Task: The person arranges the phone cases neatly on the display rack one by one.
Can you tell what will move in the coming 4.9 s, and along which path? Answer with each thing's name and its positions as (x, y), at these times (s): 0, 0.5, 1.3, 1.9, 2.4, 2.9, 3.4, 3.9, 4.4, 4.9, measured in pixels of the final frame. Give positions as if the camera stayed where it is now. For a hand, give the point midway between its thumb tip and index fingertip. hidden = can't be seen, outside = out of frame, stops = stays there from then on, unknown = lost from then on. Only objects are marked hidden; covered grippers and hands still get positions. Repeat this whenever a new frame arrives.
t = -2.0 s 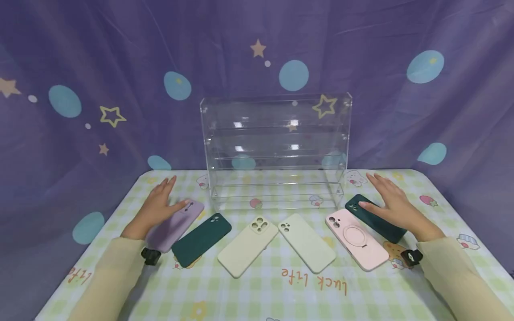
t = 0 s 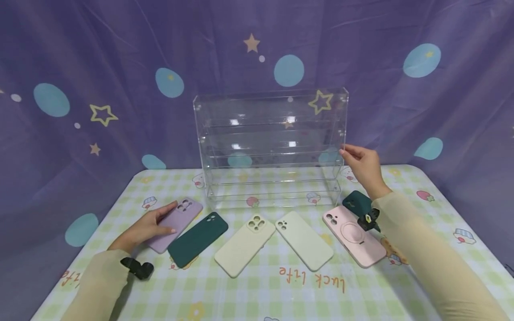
lavender phone case: (174, 225) (176, 225) (176, 227) (176, 225) (177, 221) (174, 218) (164, 214) (164, 184) (196, 141) (235, 111)
left hand: (171, 216) (172, 219) (174, 215) (175, 218) (176, 212) (169, 206) (159, 197) (151, 169) (178, 129) (216, 100)

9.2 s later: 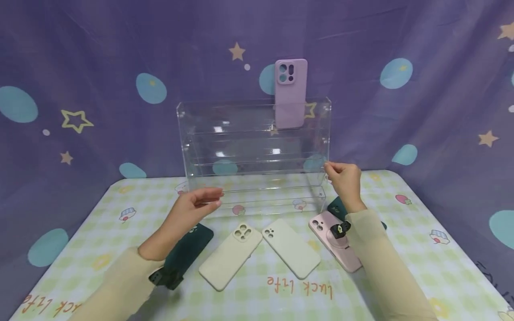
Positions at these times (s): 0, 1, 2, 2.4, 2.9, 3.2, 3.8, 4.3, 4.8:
dark green phone case: (189, 251) (189, 251) (187, 253) (187, 254) (186, 254) (185, 253) (175, 257) (173, 248) (188, 201)
left hand: (218, 195) (188, 231) (186, 242) (185, 244) (185, 246) (184, 245) (172, 235) (164, 224) (173, 184)

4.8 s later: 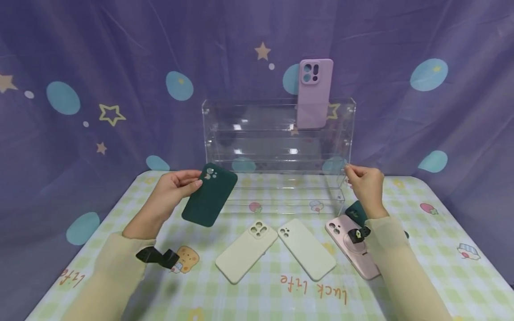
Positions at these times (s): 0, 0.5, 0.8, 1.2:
dark green phone case: (210, 194) (218, 139) (220, 111) (226, 82)
left hand: (196, 178) (199, 123) (200, 93) (206, 65)

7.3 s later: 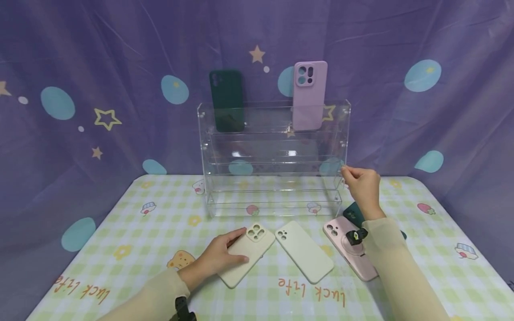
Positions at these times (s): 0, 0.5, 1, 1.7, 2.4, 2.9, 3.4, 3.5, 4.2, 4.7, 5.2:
cream phone case with large camera cutouts: (247, 254) (249, 255) (248, 253) (240, 255) (226, 252) (220, 189) (217, 121) (220, 112) (224, 105) (224, 117) (227, 131)
left hand: (242, 242) (243, 250) (242, 251) (234, 242) (223, 230) (205, 175) (200, 108) (200, 101) (203, 96) (205, 107) (208, 121)

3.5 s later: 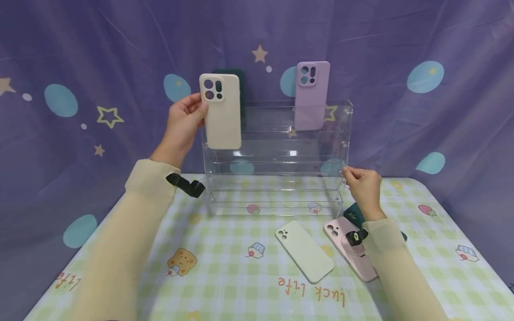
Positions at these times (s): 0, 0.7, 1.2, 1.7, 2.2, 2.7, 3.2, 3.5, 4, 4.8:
cream phone case with large camera cutouts: (222, 111) (226, 104) (226, 116) (229, 130) stops
left hand: (203, 100) (205, 95) (207, 106) (210, 120) (211, 122) (210, 122) (207, 123) (209, 125) (209, 122) (207, 120)

